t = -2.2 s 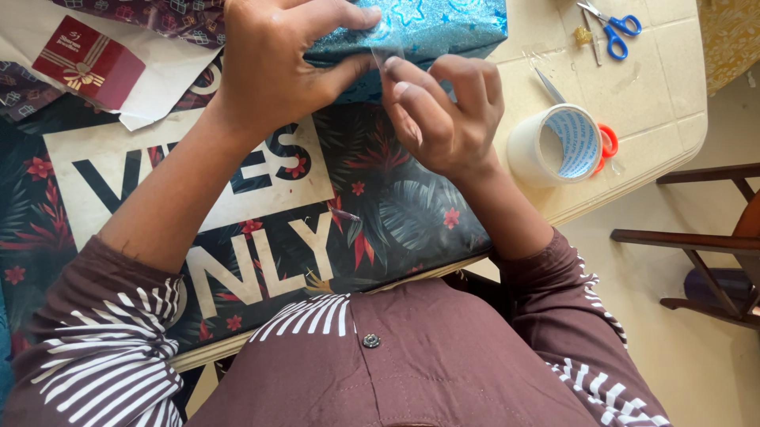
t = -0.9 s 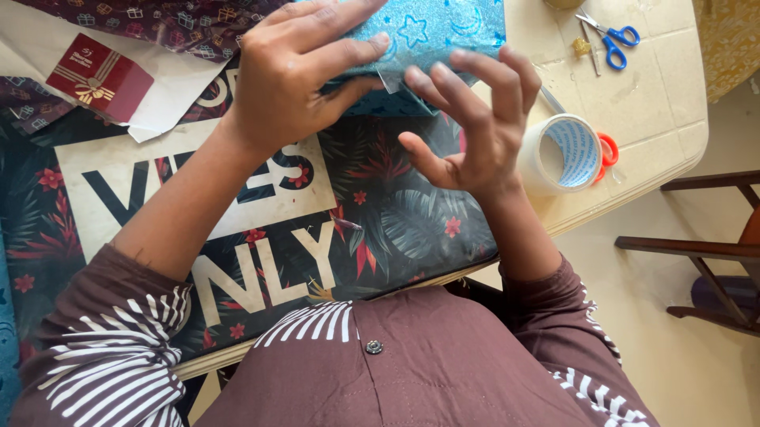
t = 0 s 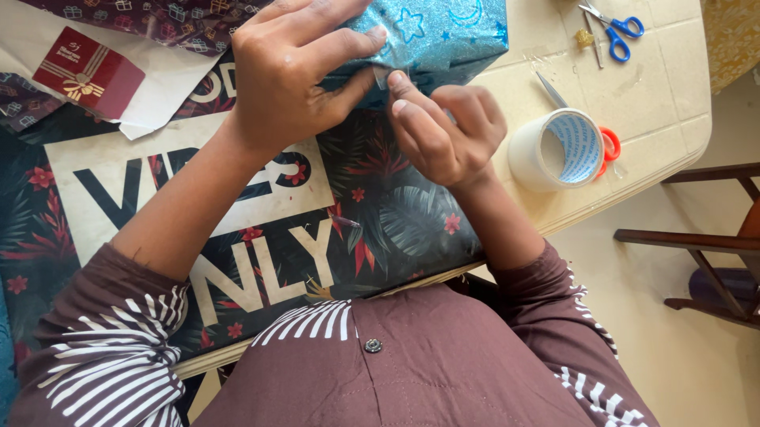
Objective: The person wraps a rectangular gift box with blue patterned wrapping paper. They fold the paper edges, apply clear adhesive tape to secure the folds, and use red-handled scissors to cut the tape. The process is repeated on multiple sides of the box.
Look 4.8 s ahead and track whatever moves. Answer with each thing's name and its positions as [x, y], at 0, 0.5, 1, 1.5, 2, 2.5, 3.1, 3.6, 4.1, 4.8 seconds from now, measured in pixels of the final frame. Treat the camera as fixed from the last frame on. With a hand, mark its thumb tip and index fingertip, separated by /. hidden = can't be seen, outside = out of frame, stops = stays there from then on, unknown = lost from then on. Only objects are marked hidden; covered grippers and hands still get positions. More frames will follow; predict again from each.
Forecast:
blue wrapped gift box: [422, 30] [406, 27] [425, 34] [425, 36] [424, 37] [426, 35] [429, 30] [423, 30] [425, 29] [431, 31]
strip of clear tape: [384, 75] [385, 42] [383, 145] [420, 96] [411, 91] [403, 128] [396, 100] [396, 100] [395, 99] [404, 88]
left hand: [366, 67]/[369, 42] [373, 70]/[353, 11] [367, 62]/[375, 66] [371, 68]/[367, 64] [381, 63]/[369, 47] [371, 66]/[383, 67] [369, 69]/[385, 66] [374, 93]/[366, 77] [378, 87]/[367, 74] [382, 81]/[373, 77]
right hand: [400, 84]/[408, 102] [419, 57]/[467, 63] [402, 144]/[415, 118] [445, 109]/[430, 106] [435, 106]/[412, 97] [419, 120]/[436, 121] [417, 116]/[406, 99] [420, 108]/[403, 90] [393, 116]/[410, 93] [421, 96]/[422, 90]

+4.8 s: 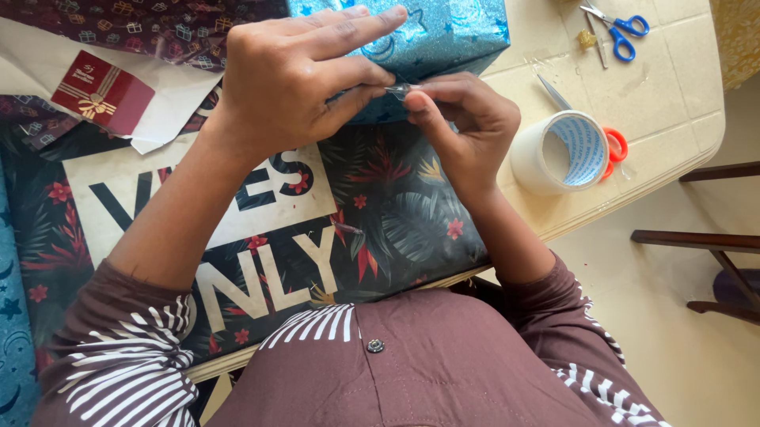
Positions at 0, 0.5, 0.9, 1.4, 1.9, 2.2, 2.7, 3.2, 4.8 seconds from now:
strip of clear tape: [399, 90] [394, 92] [394, 94] [384, 98] [396, 104] [388, 148] [375, 110] [379, 96] [403, 84]
left hand: [376, 84]/[368, 81] [370, 77]/[358, 82] [370, 72]/[360, 77] [366, 72]/[358, 72] [382, 97]/[383, 69] [375, 76]/[373, 34] [372, 65]/[369, 21] [370, 71]/[343, 23] unknown
right hand: [416, 97]/[417, 91] [404, 109]/[412, 96] [406, 109]/[453, 83] [397, 125]/[406, 101] [421, 119]/[424, 113] [411, 140]/[417, 130] [382, 103]/[397, 97] [396, 90]/[410, 85] [408, 74]/[454, 35]

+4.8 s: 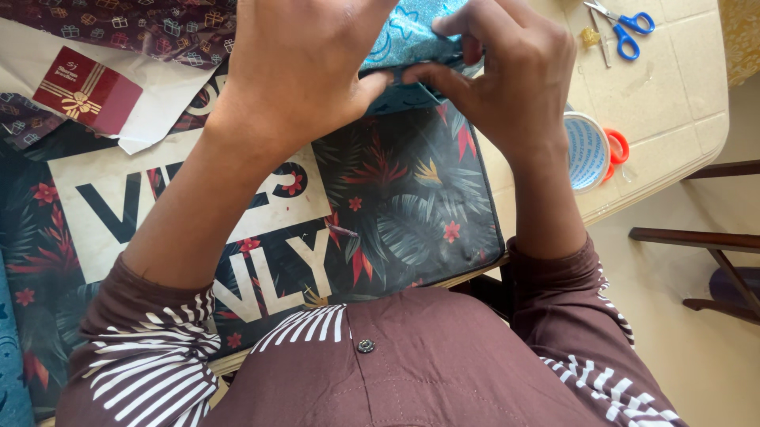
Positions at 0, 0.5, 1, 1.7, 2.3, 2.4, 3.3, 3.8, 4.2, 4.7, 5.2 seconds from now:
blue wrapped gift box: [410, 36] [415, 47] [429, 36] [419, 35] [427, 31] [424, 32] [425, 31] [428, 30] [422, 39] [423, 35] [412, 37]
strip of clear tape: [401, 83] [399, 92] [407, 113] [415, 159] [406, 93] [398, 87] hidden hidden hidden hidden hidden
right hand: [406, 73]/[451, 34] [419, 94]/[443, 37] [410, 109]/[421, 100] [420, 153]/[439, 139] [412, 88]/[435, 79] [406, 81]/[428, 74] [413, 58]/[467, 12] [425, 74]/[469, 23] [427, 74]/[464, 24] [428, 56]/[459, 21] [455, 46]/[484, 9]

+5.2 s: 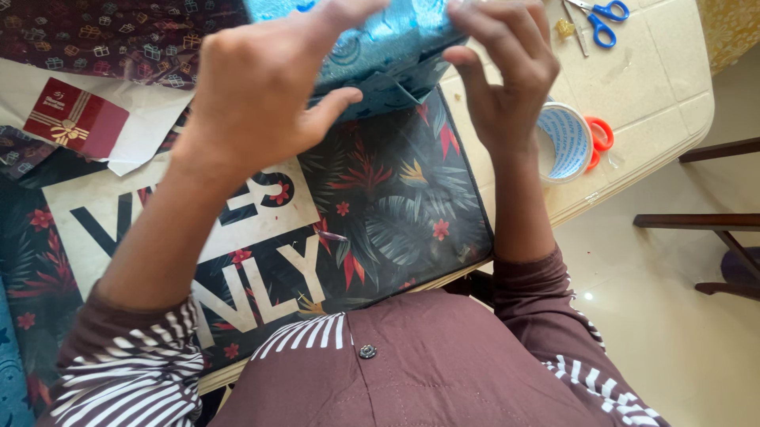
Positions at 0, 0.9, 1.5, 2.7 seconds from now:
roll of clear tape: [562, 144] [495, 94] [340, 53] [304, 75]
left hand: [350, 88]/[355, 8] [428, 167]/[396, 3] [270, 33]/outside [225, 27]/outside
right hand: [432, 47]/[457, 9] [513, 183]/[522, 140] [399, 66]/[352, 51] [388, 78]/[403, 23]

